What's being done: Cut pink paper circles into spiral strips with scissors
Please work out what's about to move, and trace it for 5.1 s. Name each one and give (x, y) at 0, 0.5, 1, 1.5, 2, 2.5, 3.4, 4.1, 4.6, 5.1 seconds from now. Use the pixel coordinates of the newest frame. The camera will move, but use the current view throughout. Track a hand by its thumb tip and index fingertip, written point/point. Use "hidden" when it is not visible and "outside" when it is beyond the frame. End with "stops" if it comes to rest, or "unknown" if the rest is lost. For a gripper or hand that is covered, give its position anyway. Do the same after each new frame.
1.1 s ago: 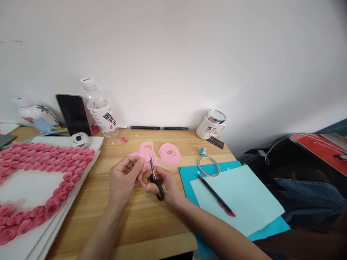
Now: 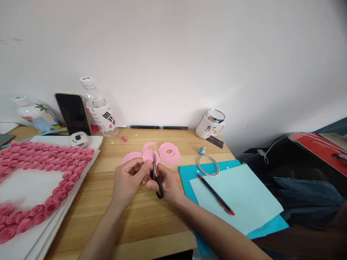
black-handled scissors: (156, 176) (156, 175) (155, 178) (156, 176) (157, 175) (179, 154) (175, 154) (188, 151) (168, 157) (168, 157)
pink paper spiral: (149, 154) (150, 154) (150, 154) (151, 156) (151, 156) (155, 165) (155, 160) (171, 150) stops
small pink paper offcut: hidden hidden hidden hidden hidden (151, 157) (161, 195) stops
left hand: (152, 163)/(150, 171) (149, 161)/(149, 165) (146, 160)/(147, 163) (150, 163)/(149, 168) (150, 162)/(149, 168) (151, 162)/(151, 165) (153, 169)/(161, 164) (142, 169)/(139, 167) (135, 166)/(137, 174) (127, 157)/(128, 158)
right hand: (144, 190)/(150, 175) (144, 189)/(149, 176) (142, 191)/(150, 180) (144, 190)/(150, 175) (143, 185)/(150, 177) (172, 151)/(172, 154) (163, 156)/(171, 150) (180, 148)/(187, 145) (159, 158)/(161, 157) (158, 160)/(160, 156)

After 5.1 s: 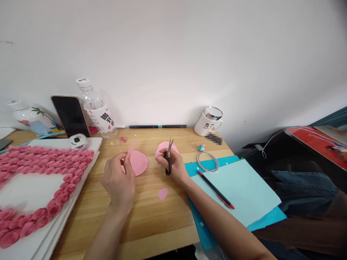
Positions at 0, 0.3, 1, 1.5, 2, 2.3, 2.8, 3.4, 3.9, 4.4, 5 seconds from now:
black-handled scissors: (168, 156) (171, 155) (162, 164) (161, 165) (161, 165) (161, 165) (162, 165) (163, 164) stops
pink paper circle: (132, 154) (155, 154) (150, 136) (142, 138) (146, 140) (146, 142) (145, 142) (149, 144) (149, 142) stops
left hand: (127, 158)/(128, 159) (147, 159)/(142, 158) (154, 146)/(151, 157) (147, 147)/(146, 159) (152, 151)/(151, 163) (153, 152)/(151, 164) (152, 152)/(149, 166) (155, 154)/(152, 166) (155, 153)/(150, 167) (153, 152)/(149, 165) (156, 153)/(152, 166)
right hand: (158, 159)/(160, 155) (159, 158)/(160, 154) (153, 175)/(156, 163) (152, 172)/(152, 165) (152, 172)/(152, 163) (151, 173)/(153, 164) (152, 169)/(154, 165) (152, 171)/(158, 165) (153, 168)/(157, 165) (151, 170)/(156, 165) (154, 168)/(160, 162)

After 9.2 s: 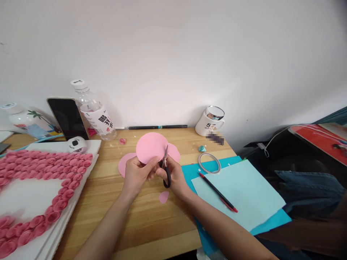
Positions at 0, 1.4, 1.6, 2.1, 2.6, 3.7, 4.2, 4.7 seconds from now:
right hand: (157, 171)/(159, 167) (156, 171)/(160, 165) (157, 169)/(158, 163) (155, 169)/(158, 165) (151, 176)/(158, 159) (153, 172)/(158, 166) (151, 175)/(158, 161) (152, 173)/(159, 165)

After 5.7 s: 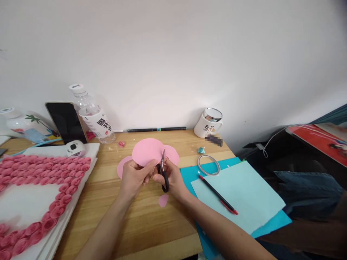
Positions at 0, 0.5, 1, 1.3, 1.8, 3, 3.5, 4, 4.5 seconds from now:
left hand: (157, 162)/(149, 175) (155, 161)/(148, 172) (156, 160)/(150, 172) (157, 162)/(150, 175) (157, 161)/(152, 171) (155, 160)/(151, 171) (154, 158)/(149, 166) (156, 161)/(149, 170) (153, 158)/(148, 167)

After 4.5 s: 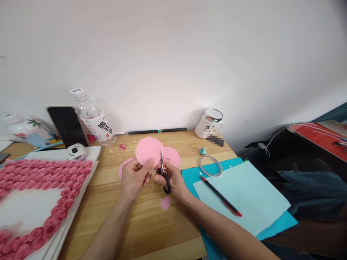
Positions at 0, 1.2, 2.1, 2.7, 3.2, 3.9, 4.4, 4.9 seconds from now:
left hand: (154, 161)/(149, 170) (156, 162)/(150, 173) (156, 162)/(153, 172) (154, 160)/(150, 172) (159, 164)/(152, 178) (157, 163)/(153, 172) (156, 162)/(151, 173) (157, 163)/(154, 172)

